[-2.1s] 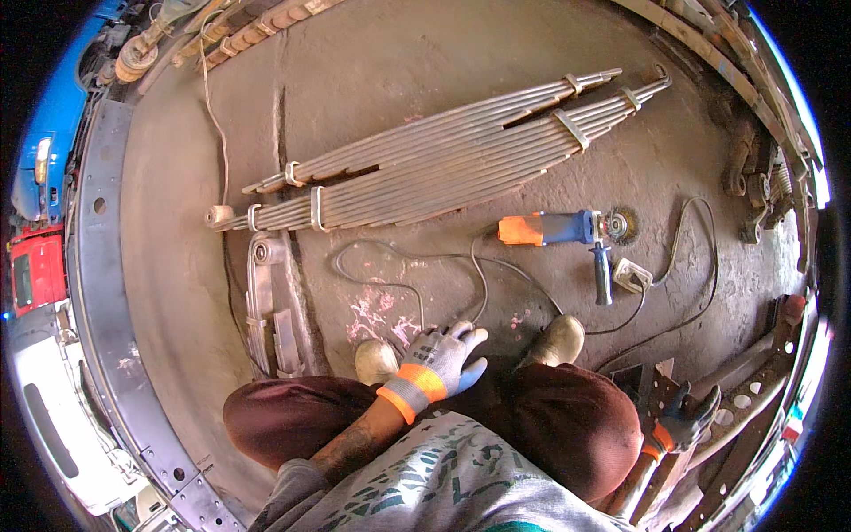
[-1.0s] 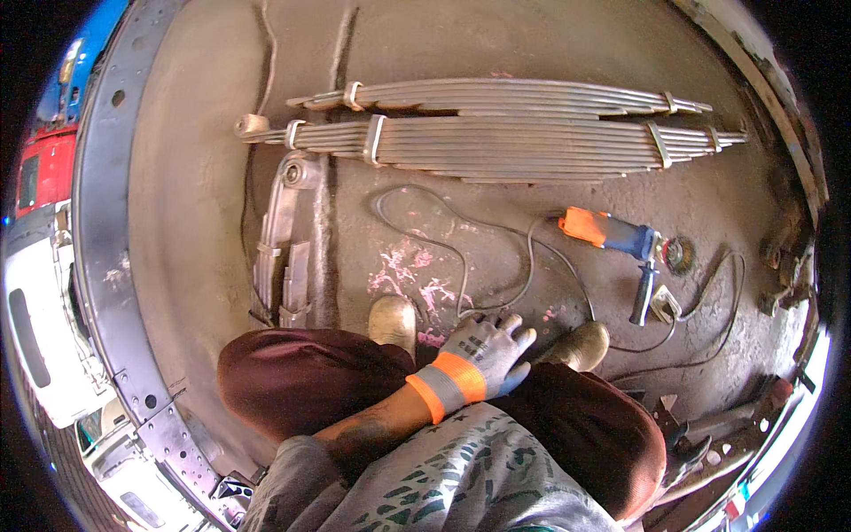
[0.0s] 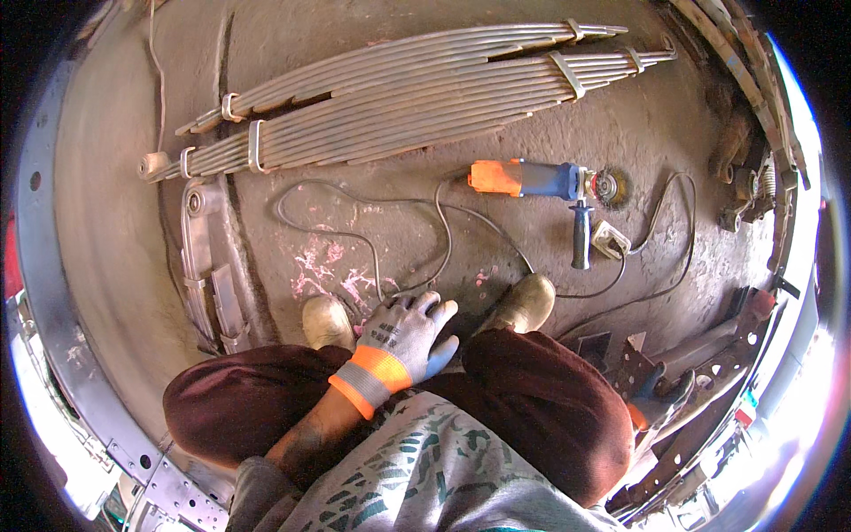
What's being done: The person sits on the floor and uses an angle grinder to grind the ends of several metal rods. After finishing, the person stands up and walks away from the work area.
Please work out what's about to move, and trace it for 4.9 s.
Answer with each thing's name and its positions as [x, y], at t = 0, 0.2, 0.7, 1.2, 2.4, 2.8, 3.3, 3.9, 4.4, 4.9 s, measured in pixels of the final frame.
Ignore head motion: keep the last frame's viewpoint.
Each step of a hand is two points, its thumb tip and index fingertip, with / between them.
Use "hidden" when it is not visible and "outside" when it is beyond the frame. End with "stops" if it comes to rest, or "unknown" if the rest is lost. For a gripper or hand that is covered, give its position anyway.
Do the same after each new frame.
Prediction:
blue and orange angle grinder with wire brush: [548, 180] [548, 180] [542, 179] [546, 176] [562, 288] [546, 249] [563, 243] [436, 212] [431, 173] [431, 218]
left hand: [452, 340]/[451, 305] [444, 322]/[441, 288] [378, 307]/[361, 284] [386, 373]/[377, 358] [517, 330]/[525, 294] [534, 312]/[541, 285] [529, 319]/[529, 290] [397, 334]/[397, 288] [407, 323]/[426, 309] [421, 352]/[417, 334]
right hand: [680, 378]/[703, 378] [648, 314]/[675, 301] [557, 217]/[561, 214] [573, 211]/[563, 211] [616, 343]/[634, 309] [560, 257]/[562, 235] [563, 246]/[537, 215] [427, 232]/[430, 221] [445, 182]/[444, 165] [418, 231]/[425, 215]

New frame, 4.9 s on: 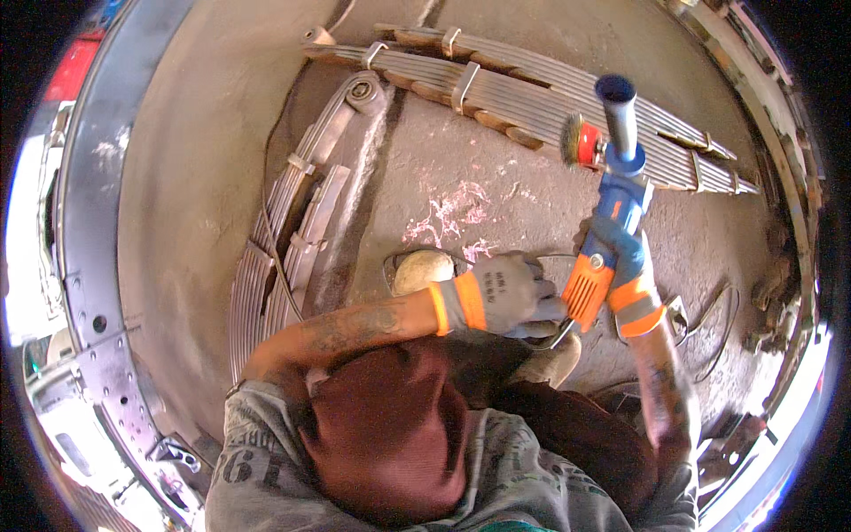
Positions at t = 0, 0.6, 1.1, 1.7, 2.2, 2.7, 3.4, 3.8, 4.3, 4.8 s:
blue and orange angle grinder with wire brush: [616, 213] [588, 270] [579, 260] [487, 233] [544, 194] [546, 200] [547, 175] [538, 193] [544, 198] [548, 199]
left hand: [547, 332]/[553, 313] [393, 269]/[374, 220] [504, 357]/[543, 337] [475, 322]/[498, 316] [495, 228]/[486, 221] [499, 224]/[496, 213] [501, 194]/[495, 184] [493, 215]/[486, 205] stops
right hand: [597, 220]/[594, 213] [568, 281]/[568, 274] [556, 278]/[564, 271] [472, 251]/[497, 230] [547, 225]/[559, 201] [551, 222]/[560, 202] [544, 200]/[562, 176] [540, 218]/[552, 195] [541, 226]/[559, 205] [543, 222]/[560, 200]

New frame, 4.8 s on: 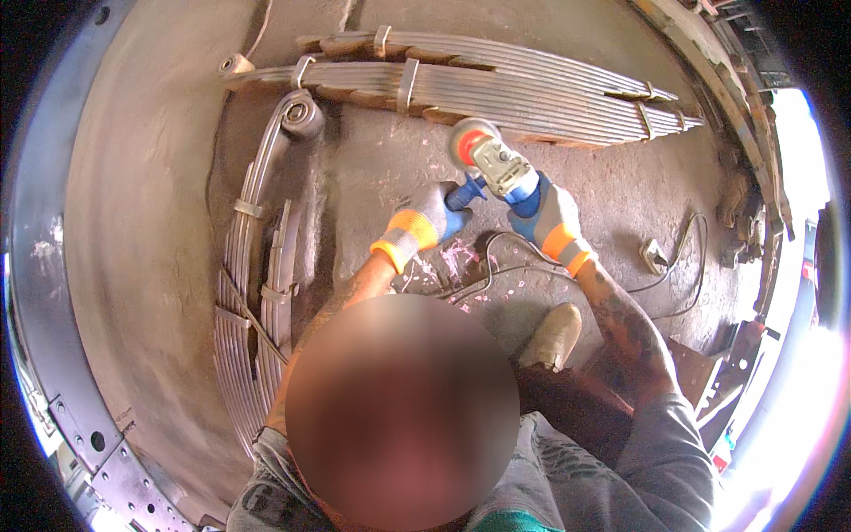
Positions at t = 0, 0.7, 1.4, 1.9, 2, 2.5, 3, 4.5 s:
blue and orange angle grinder with wire brush: [515, 182] [514, 193] [494, 180] [497, 180] [493, 178] [480, 169] [509, 182] [478, 166]
left hand: [468, 214]/[456, 203] [456, 204]/[446, 177] [450, 204]/[441, 194] [454, 203]/[449, 194] [448, 205]/[443, 195] [437, 200]/[424, 189] [466, 204]/[453, 194] [436, 196]/[429, 186]
right hand: [516, 206]/[526, 181] [502, 216]/[519, 190] [500, 206]/[511, 185] [500, 212]/[514, 186] [500, 208]/[510, 187] [482, 202]/[495, 170] [505, 214]/[519, 183] [485, 195]/[495, 173]

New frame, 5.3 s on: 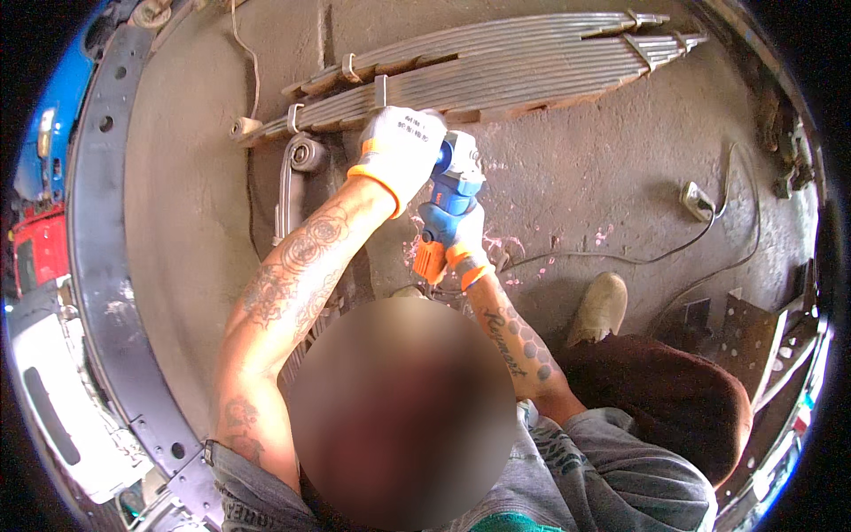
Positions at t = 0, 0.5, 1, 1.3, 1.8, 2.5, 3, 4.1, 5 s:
blue and orange angle grinder with wire brush: [452, 197] [431, 208] [437, 185] [435, 188] [447, 177] [432, 199] [438, 162] [471, 166] [481, 161]
left hand: [421, 143]/[416, 140] [406, 167]/[397, 166] [410, 151]/[403, 150] [416, 155]/[407, 155] [426, 146]/[416, 148] [414, 158]/[407, 159] [389, 149]/[378, 140] [443, 205]/[437, 204] [459, 212]/[456, 214]
right hand: [424, 205]/[437, 200] [396, 217]/[405, 208] [399, 193]/[408, 185] [397, 195]/[406, 180] [407, 183]/[417, 170] [395, 209]/[403, 196] [404, 181]/[416, 168] [482, 186]/[485, 157] [497, 177]/[496, 148]

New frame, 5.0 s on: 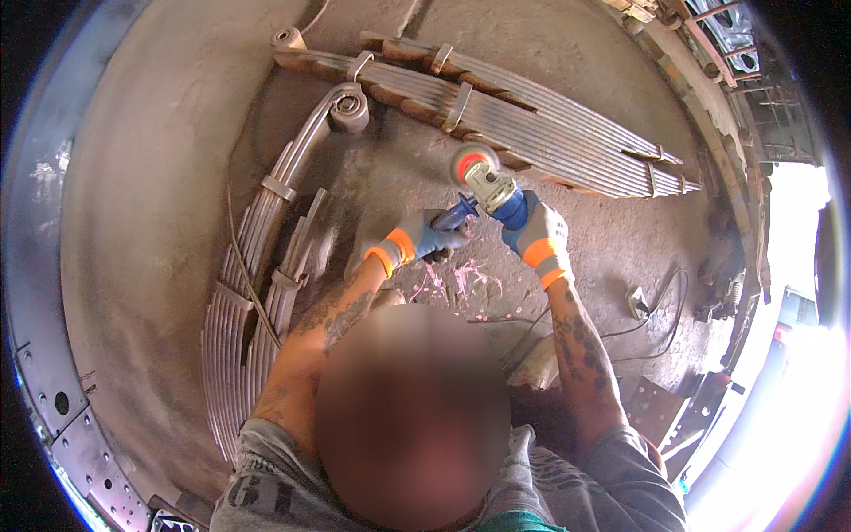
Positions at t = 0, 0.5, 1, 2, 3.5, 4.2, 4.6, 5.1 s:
blue and orange angle grinder with wire brush: [504, 202] [497, 197] [506, 198] [498, 182] [509, 188] [520, 193] [517, 198] [486, 209]
left hand: [467, 237]/[456, 236] [462, 231]/[453, 229] [466, 232]/[453, 225] [441, 225]/[436, 219] [467, 218]/[459, 211] [478, 221]/[475, 208] [479, 225]/[471, 215] [435, 232]/[410, 222]
right hand: [511, 222]/[519, 198] [506, 216]/[513, 195] [510, 218]/[520, 193] [496, 209]/[506, 183] [505, 213]/[512, 197] [522, 218]/[531, 191] [524, 218]/[532, 194] [478, 235]/[492, 211]

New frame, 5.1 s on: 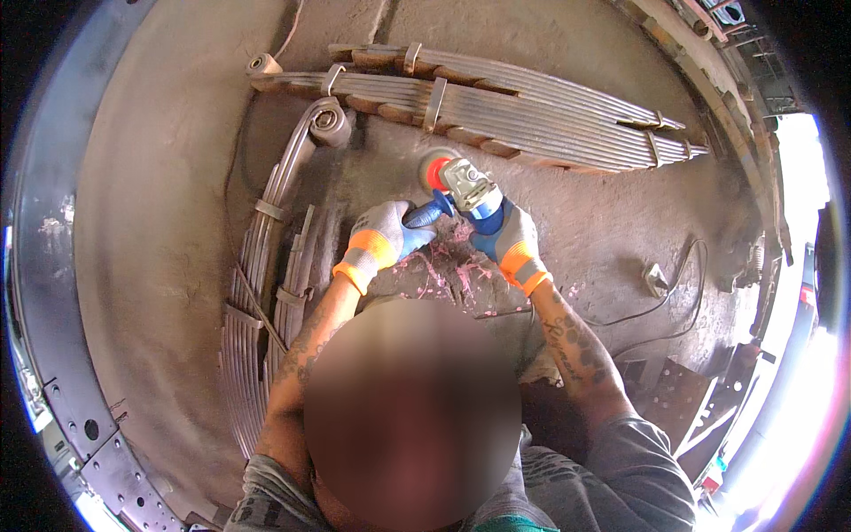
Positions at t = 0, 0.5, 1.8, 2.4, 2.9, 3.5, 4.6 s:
blue and orange angle grinder with wire brush: [480, 203] [493, 180] [506, 180] [451, 223] [437, 215] [445, 219] [423, 216]
left hand: [430, 234]/[405, 227] [459, 220]/[450, 212] [464, 206]/[455, 201] [428, 161]/[423, 158] [469, 165]/[460, 161] [467, 178]/[459, 176] [374, 221]/[353, 208]
right hand: [476, 231]/[488, 204] [514, 203]/[519, 181] [513, 208]/[521, 187] [421, 224]/[432, 216] [404, 207]/[413, 201] [415, 202]/[416, 193] [399, 236]/[416, 209]

